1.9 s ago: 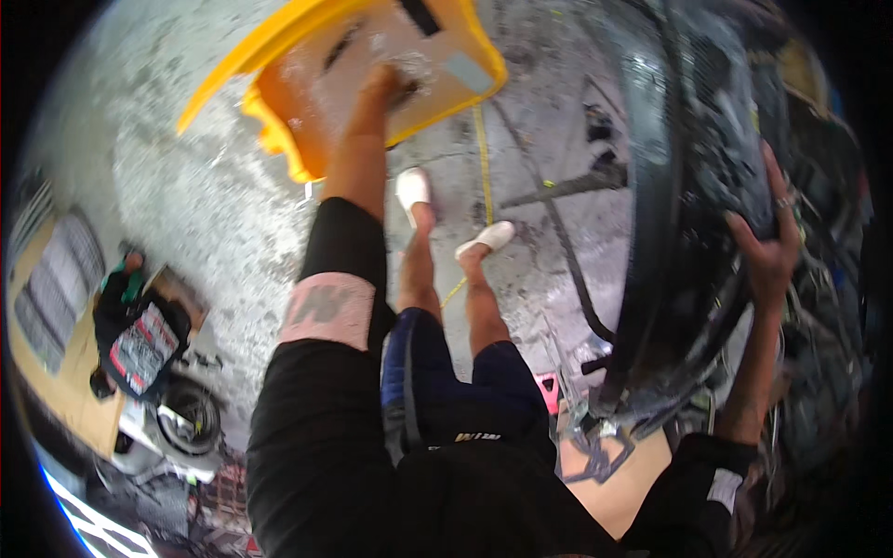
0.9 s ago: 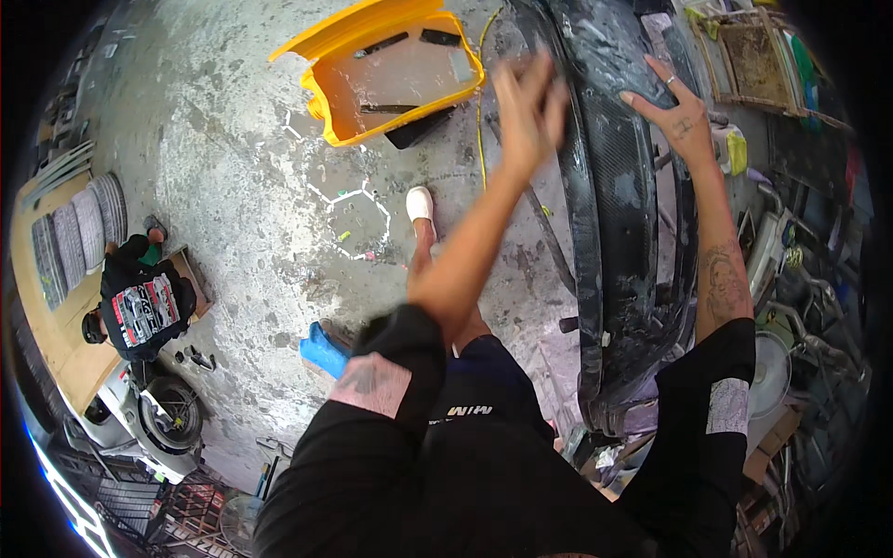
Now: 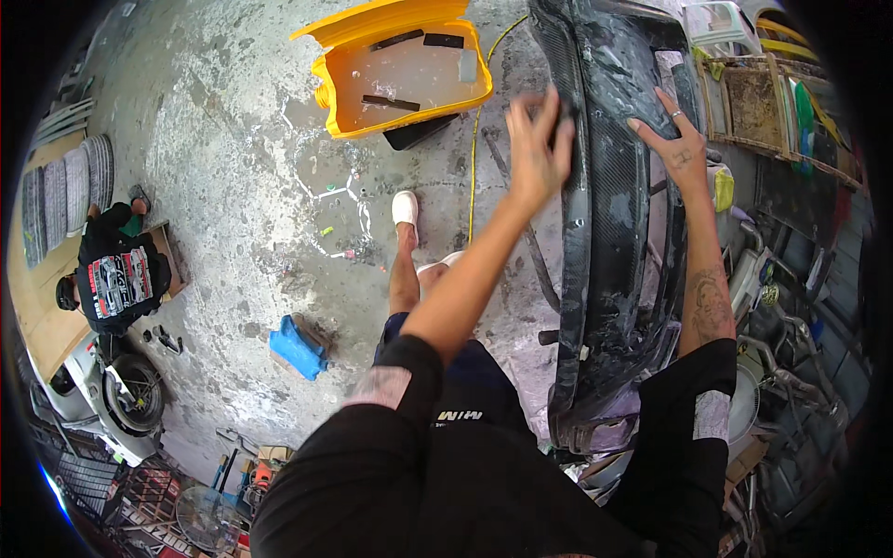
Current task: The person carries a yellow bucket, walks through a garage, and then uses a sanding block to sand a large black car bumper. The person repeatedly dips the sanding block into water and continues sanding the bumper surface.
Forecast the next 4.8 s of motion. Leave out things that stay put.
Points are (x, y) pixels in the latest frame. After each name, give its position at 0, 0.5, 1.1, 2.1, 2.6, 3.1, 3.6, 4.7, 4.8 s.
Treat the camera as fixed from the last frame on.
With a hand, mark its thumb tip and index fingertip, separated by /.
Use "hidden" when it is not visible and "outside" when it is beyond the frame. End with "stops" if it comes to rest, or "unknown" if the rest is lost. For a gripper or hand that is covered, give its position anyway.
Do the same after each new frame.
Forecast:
dark sanding block wrapped in sandpaper: (553, 117) (546, 84) (552, 128) (527, 43) (560, 145) (563, 100) (525, 35) (435, 85) (451, 62)
left hand: (568, 126)/(555, 88) (557, 98)/(552, 62) (563, 147)/(565, 118) (542, 51)/(531, 21) (565, 166)/(570, 131) (572, 125)/(573, 97) (554, 45)/(552, 25) (440, 93)/(444, 84) (455, 72)/(454, 49)
right hand: (634, 122)/(659, 89) (623, 117)/(645, 81) (634, 128)/(655, 91) (624, 120)/(643, 85) (635, 130)/(654, 95) (633, 127)/(654, 91) (618, 119)/(637, 82) (647, 153)/(665, 109) (640, 135)/(658, 95)

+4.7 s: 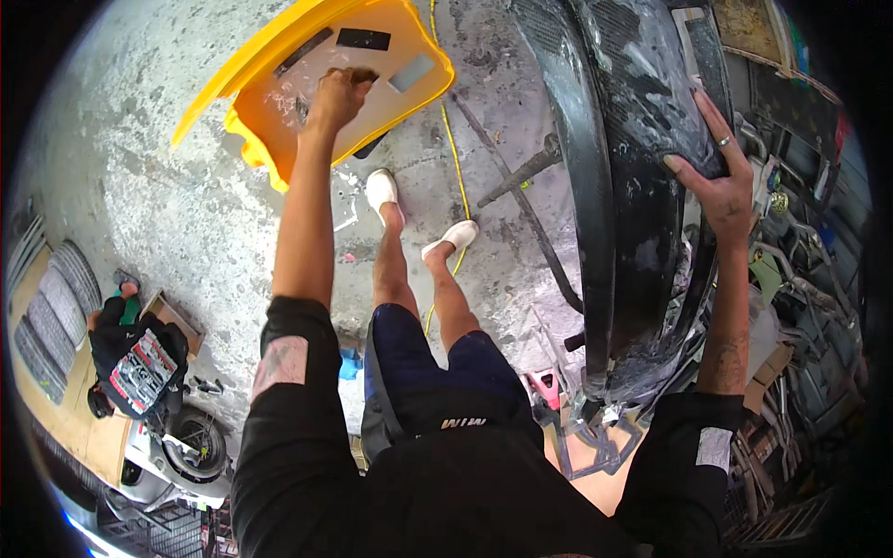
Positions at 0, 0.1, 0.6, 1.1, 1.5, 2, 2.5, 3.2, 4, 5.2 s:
dark sanding block wrapped in sandpaper: (359, 77) (371, 65) (537, 127) (552, 167) (499, 157) (545, 131) (489, 66) (428, 72) (439, 47) (484, 1)
left hand: (369, 85)/(370, 70) (383, 79)/(369, 46) (557, 154)/(556, 111) (569, 178)/(554, 140) (528, 172)/(490, 138) (559, 147)/(547, 105) (518, 80)/(484, 37) (444, 69)/(407, 46) (462, 46)/(409, 22) (520, 1)/outside
right hand: (672, 159)/(696, 99) (666, 139)/(691, 82) (650, 120)/(673, 65) (651, 126)/(675, 68) (657, 129)/(682, 76) (660, 129)/(685, 74) (652, 128)/(676, 71) (648, 118)/(671, 60) (656, 129)/(678, 71) (655, 141)/(675, 76)

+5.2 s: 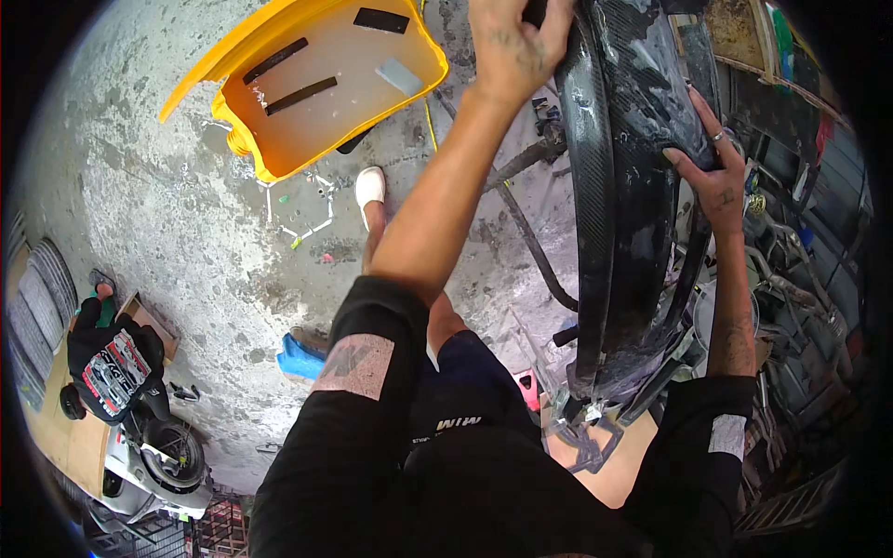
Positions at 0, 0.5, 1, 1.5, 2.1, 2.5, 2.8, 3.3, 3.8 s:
dark sanding block wrapped in sandpaper: (537, 11) (575, 146) (367, 63) (394, 69) (609, 144) (603, 188) (600, 217) (605, 275) (616, 216)
left hand: (568, 17)/outside (590, 168)/(585, 119) (380, 62)/(361, 51) (408, 73)/(407, 62) (609, 171)/(631, 126) (601, 206)/(628, 170) (601, 224)/(613, 191) (596, 287)/(627, 270) (603, 234)/(639, 208)
right hand: (669, 155)/(691, 99) (678, 166)/(702, 112) (677, 168)/(703, 109) (692, 186)/(719, 130) (669, 154)/(697, 105) (667, 153)/(698, 106) (660, 146)/(689, 102) (659, 142)/(690, 95) (677, 224)/(742, 187)

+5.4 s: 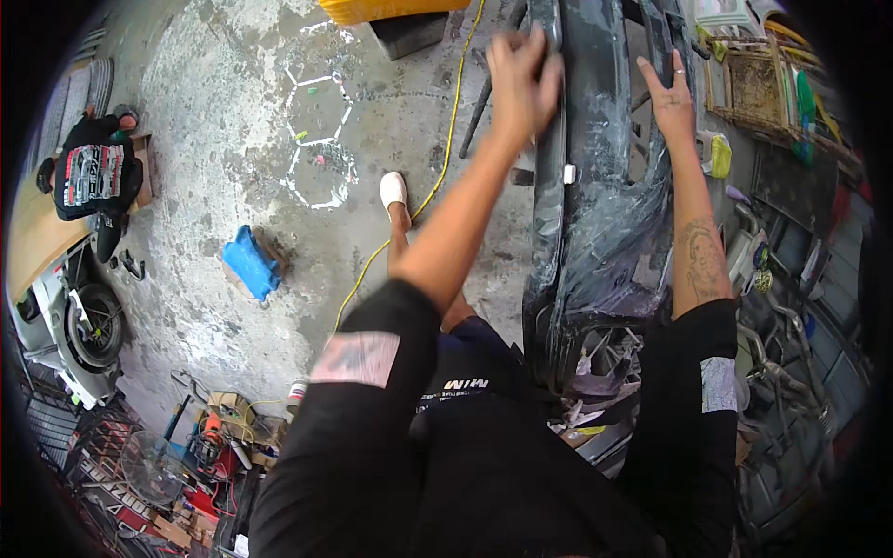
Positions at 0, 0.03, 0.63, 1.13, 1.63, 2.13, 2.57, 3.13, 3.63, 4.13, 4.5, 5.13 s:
dark sanding block wrapped in sandpaper: (541, 53) (523, 30) (546, 220) (561, 175) (539, 49) outside outside outside (554, 106) (532, 45) (552, 100) (547, 183)
left hand: (556, 94)/(545, 57) (543, 52)/(529, 19) (559, 228)/(556, 195) (574, 191)/(567, 155) (559, 58)/(542, 23) outside outside outside (561, 125)/(567, 86) (549, 55)/(542, 18) (559, 129)/(556, 90) (557, 201)/(561, 167)
right hand: (658, 79)/(643, 48) (652, 72)/(633, 41) (665, 84)/(647, 60) (671, 81)/(659, 59) (641, 63)/(667, 50) (647, 78)/(680, 66) (668, 109)/(694, 85) (657, 93)/(685, 72) (657, 91)/(668, 70) (662, 82)/(651, 66) (653, 83)/(672, 62) (648, 73)/(679, 58)

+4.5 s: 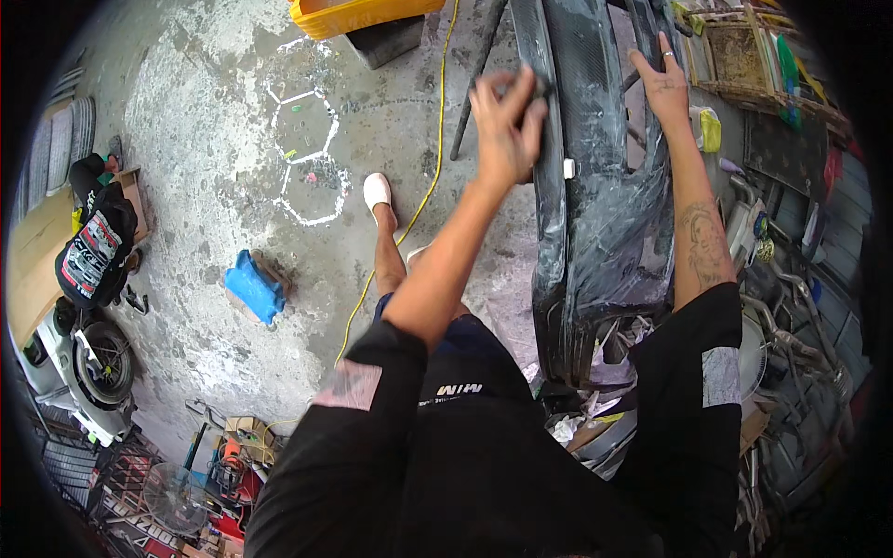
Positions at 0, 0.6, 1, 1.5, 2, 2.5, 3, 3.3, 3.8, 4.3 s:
dark sanding block wrapped in sandpaper: (527, 93) (534, 178) (539, 164) (512, 120) (541, 193) (548, 137) (519, 27) (548, 158) (545, 56) outside
left hand: (538, 121)/(530, 83) (546, 196)/(547, 161) (550, 178)/(547, 141) (527, 132)/(513, 96) (550, 204)/(550, 167) (565, 152)/(560, 112) (537, 30)/outside (558, 171)/(554, 131) (564, 70)/(552, 32) outside
right hand: (625, 60)/(641, 36) (619, 51)/(648, 31) (632, 57)/(642, 37) (626, 52)/(620, 35) (619, 58)/(631, 33) (624, 52)/(655, 32) (610, 42)/(640, 22) (620, 53)/(651, 35) (616, 44)/(647, 25) (608, 45)/(640, 27)

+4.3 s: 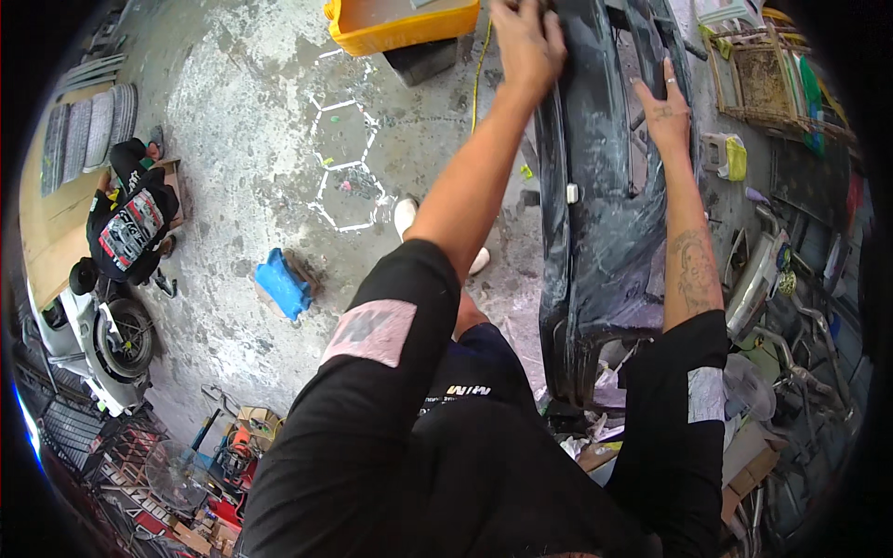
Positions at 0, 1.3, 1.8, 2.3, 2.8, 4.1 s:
dark sanding block wrapped in sandpaper: (537, 14) outside (562, 119) (536, 46) (525, 58) (550, 174)
left hand: (554, 14)/outside (480, 7)/outside (566, 135)/(559, 95) (550, 61)/(532, 22) (539, 68)/(515, 35) (561, 192)/(551, 155)
right hand: (633, 79)/(666, 60) (651, 107)/(677, 80) (643, 91)/(675, 71) (639, 86)/(669, 66) (636, 82)/(663, 58) (664, 95)/(651, 76)

